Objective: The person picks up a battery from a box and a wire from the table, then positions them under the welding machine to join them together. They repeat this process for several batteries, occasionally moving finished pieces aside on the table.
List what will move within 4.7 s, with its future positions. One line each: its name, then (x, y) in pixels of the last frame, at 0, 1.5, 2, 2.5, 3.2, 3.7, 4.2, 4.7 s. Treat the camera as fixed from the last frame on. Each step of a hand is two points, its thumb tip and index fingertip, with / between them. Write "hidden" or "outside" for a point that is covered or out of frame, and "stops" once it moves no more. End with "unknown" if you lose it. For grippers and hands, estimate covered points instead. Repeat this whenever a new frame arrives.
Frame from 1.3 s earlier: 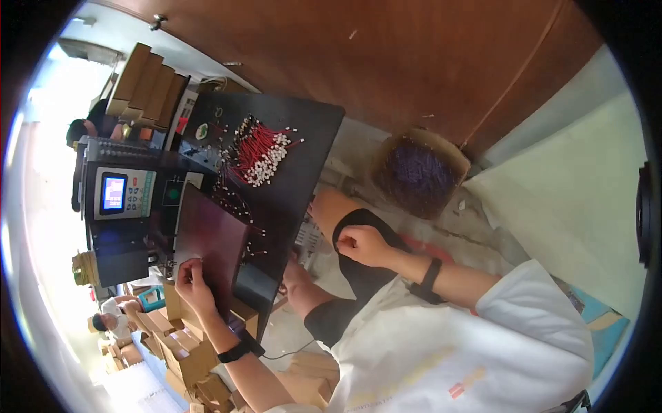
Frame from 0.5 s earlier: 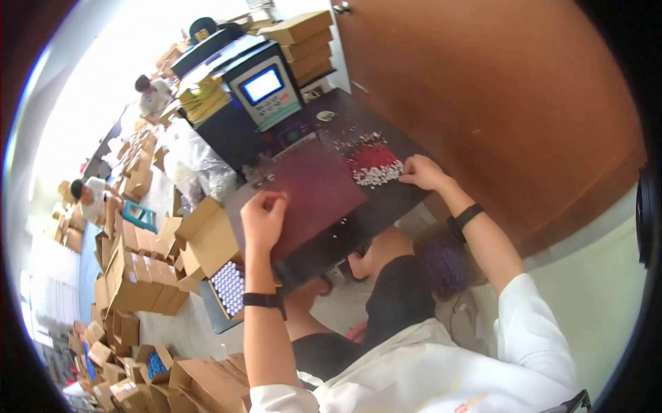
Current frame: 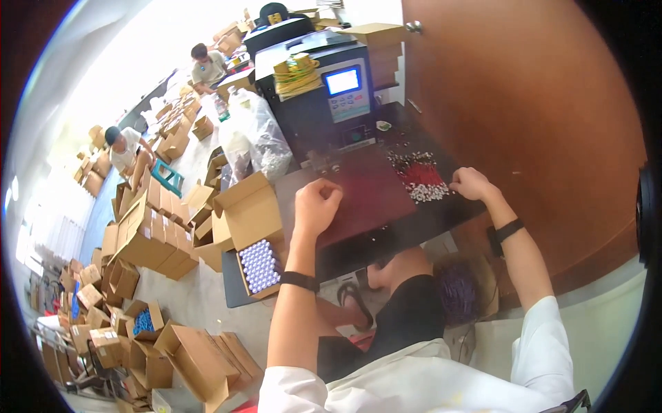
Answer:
purple cylindrical battery: hidden hidden (283, 212) (314, 186) (331, 186) (330, 185) (327, 184) (303, 184)
red wire with white connector: hidden (342, 177) (353, 177) (357, 170) (358, 172) (357, 172) (355, 170) (346, 182)
left hand: (336, 189)/(332, 187) (281, 290)/(281, 282) (292, 214)/(291, 208) (320, 191)/(318, 189) (336, 192)/(329, 185) (337, 193)/(329, 193) (332, 187)/(323, 188) (313, 183)/(309, 177)
right hand: (455, 189)/(454, 187) (354, 175)/(355, 177) (362, 173)/(363, 175) (366, 165)/(366, 169) (367, 167)/(368, 170) (366, 166)/(367, 170) (361, 168)/(363, 172) (355, 179)/(358, 178)

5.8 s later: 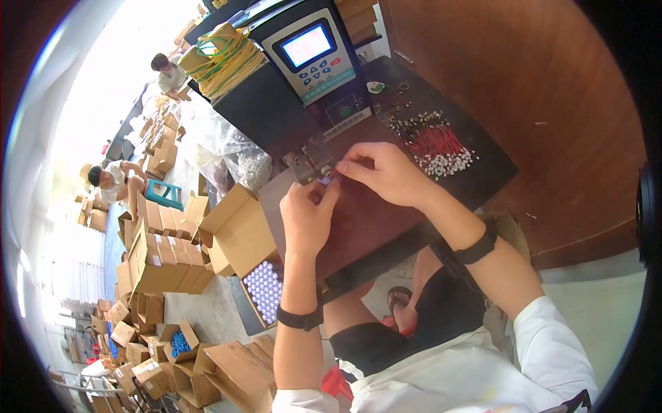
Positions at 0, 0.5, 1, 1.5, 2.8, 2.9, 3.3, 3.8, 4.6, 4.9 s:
purple cylindrical battery: (325, 181) (324, 181) (401, 177) hidden hidden hidden hidden hidden hidden hidden
red wire with white connector: (335, 171) (333, 171) (413, 170) hidden hidden hidden hidden hidden hidden hidden
purple cylindrical battery: hidden hidden hidden hidden hidden (283, 276) (266, 223) (311, 195) (327, 180) (331, 179)
red wire with white connector: hidden hidden hidden hidden (454, 179) (456, 178) (464, 176) (473, 174) (367, 155) (360, 155)
left hand: (334, 183)/(324, 189) (334, 185)/(323, 190) (322, 201)/(329, 186) (324, 195)/(327, 188) (299, 279)/(299, 263) (283, 275)/(281, 266) (274, 222)/(268, 217) (307, 210)/(303, 199) (333, 190)/(323, 182) (335, 191)/(325, 183)
right hand: (342, 168)/(347, 168) (341, 168)/(345, 168) (421, 169)/(421, 170) (491, 183)/(495, 183) (463, 190)/(465, 186) (468, 186)/(470, 182) (457, 188)/(464, 184) (497, 177)/(489, 175) (369, 160)/(369, 164) (363, 161)/(364, 164)

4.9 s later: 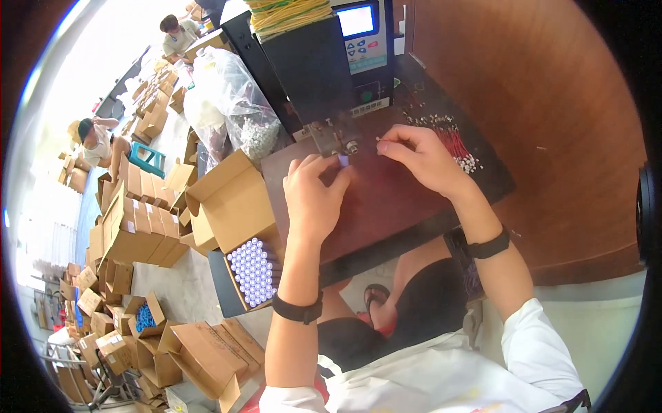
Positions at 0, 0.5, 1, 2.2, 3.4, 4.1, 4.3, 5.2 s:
purple cylindrical battery: (343, 160) (341, 160) (342, 160) (340, 159) (340, 160) (341, 164) (397, 175) hidden
red wire with white connector: (380, 141) (376, 140) (377, 141) (357, 157) (357, 159) (359, 162) (413, 173) hidden
left hand: (346, 174)/(336, 164) (347, 174)/(337, 165) (347, 173)/(335, 165) (347, 168)/(337, 163) (347, 168)/(336, 162) (345, 172)/(335, 162) (341, 181)/(344, 165) (275, 203)/(279, 196)
right hand: (382, 148)/(381, 151) (377, 146)/(375, 148) (377, 146)/(375, 148) (362, 158)/(362, 166) (358, 161)/(359, 167) (361, 164)/(365, 169) (417, 174)/(418, 179) (479, 168)/(481, 159)

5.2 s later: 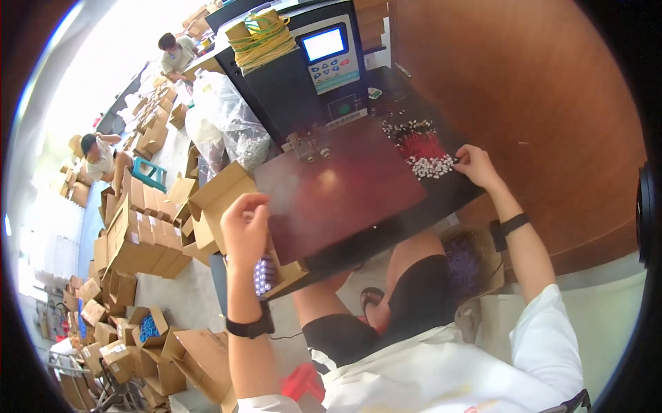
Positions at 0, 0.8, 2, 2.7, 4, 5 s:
red wire with white connector: hidden (462, 169) (444, 140) (347, 154) (349, 156) (347, 148)
left hand: (263, 209)/(267, 203) (255, 244)/(249, 247) (284, 258)/(287, 240) (286, 273)/(286, 257) (318, 180)/(308, 173) (323, 176)/(309, 171)
right hand: (457, 167)/(459, 158) (480, 177)/(475, 175) (454, 142)/(453, 146) (357, 152)/(356, 150) (359, 154)/(360, 157) (358, 149)/(359, 150)

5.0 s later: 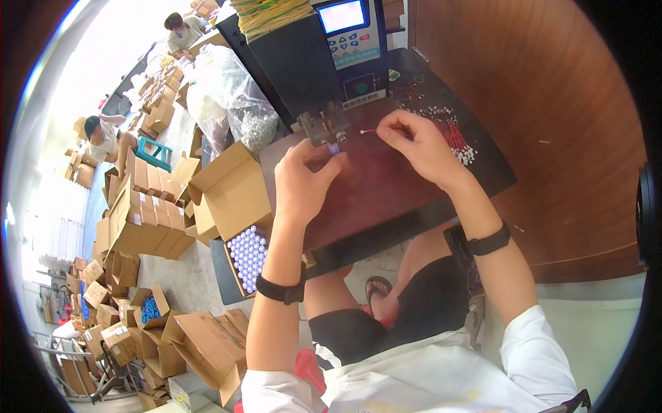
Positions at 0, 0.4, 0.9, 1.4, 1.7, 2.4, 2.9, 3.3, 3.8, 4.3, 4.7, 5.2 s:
purple cylindrical battery: (333, 148) (331, 150) (338, 149) (334, 150) (331, 149) (509, 221) hidden hidden hidden hidden hidden hidden
red wire with white connector: (368, 131) (374, 125) (350, 140) (344, 144) (342, 143) (519, 228) hidden hidden hidden hidden hidden hidden
purple cylindrical battery: hidden hidden hidden hidden hidden hidden hidden hidden hidden hidden (271, 180) (325, 154)
red wire with white connector: hidden hidden hidden hidden hidden hidden hidden hidden hidden (477, 164) (466, 131) (365, 152)
left hand: (340, 160)/(325, 154) (329, 160)/(320, 157) (341, 161)/(331, 155) (339, 161)/(329, 154) (339, 160)/(327, 152) (336, 170)/(340, 160) (309, 176)/(310, 168) (266, 239)/(261, 230) (267, 238)/(265, 236) (259, 240)/(252, 230) (283, 178)/(273, 177) (336, 164)/(321, 163)
right hand: (381, 133)/(381, 134) (384, 130)/(382, 129) (357, 143)/(358, 145) (353, 146)/(352, 146) (351, 146)/(353, 147) (526, 211)/(529, 217) (454, 156)/(462, 154) (454, 156)/(463, 155) (468, 160)/(471, 160) (482, 164)/(480, 163) (483, 130)/(480, 136) (385, 142)/(383, 146)

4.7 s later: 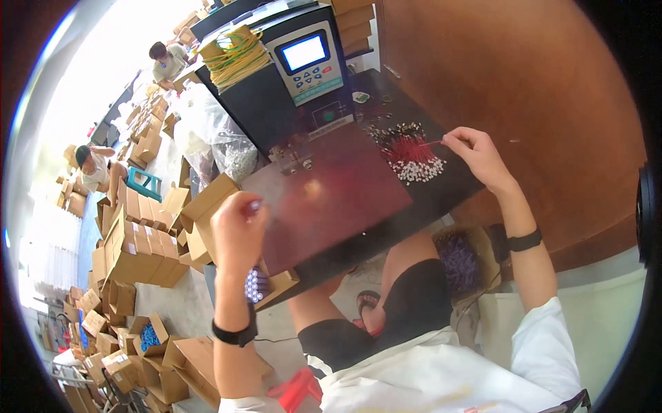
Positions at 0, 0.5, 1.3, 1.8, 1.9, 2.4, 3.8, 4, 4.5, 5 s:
purple cylindrical battery: (253, 206) (300, 180) (309, 176) (310, 174) (310, 174) (311, 172) (312, 175) (313, 175) (311, 175) (458, 208)
red wire with white connector: (430, 144) (334, 175) (349, 172) (351, 169) (351, 169) (351, 167) hidden (325, 164) (324, 166) (475, 196)
left hand: (264, 204)/(255, 204) (310, 187)/(297, 188) (316, 186)/(307, 184) (317, 183)/(308, 181) (318, 183)/(308, 182) (315, 181)/(304, 176) (322, 179)/(307, 183) (322, 180)/(308, 184) (322, 181)/(308, 184) (334, 196)/(323, 188)
right hand: (446, 140)/(444, 146) (352, 164)/(351, 168) (362, 161)/(364, 164) (363, 159)/(366, 161) unknown

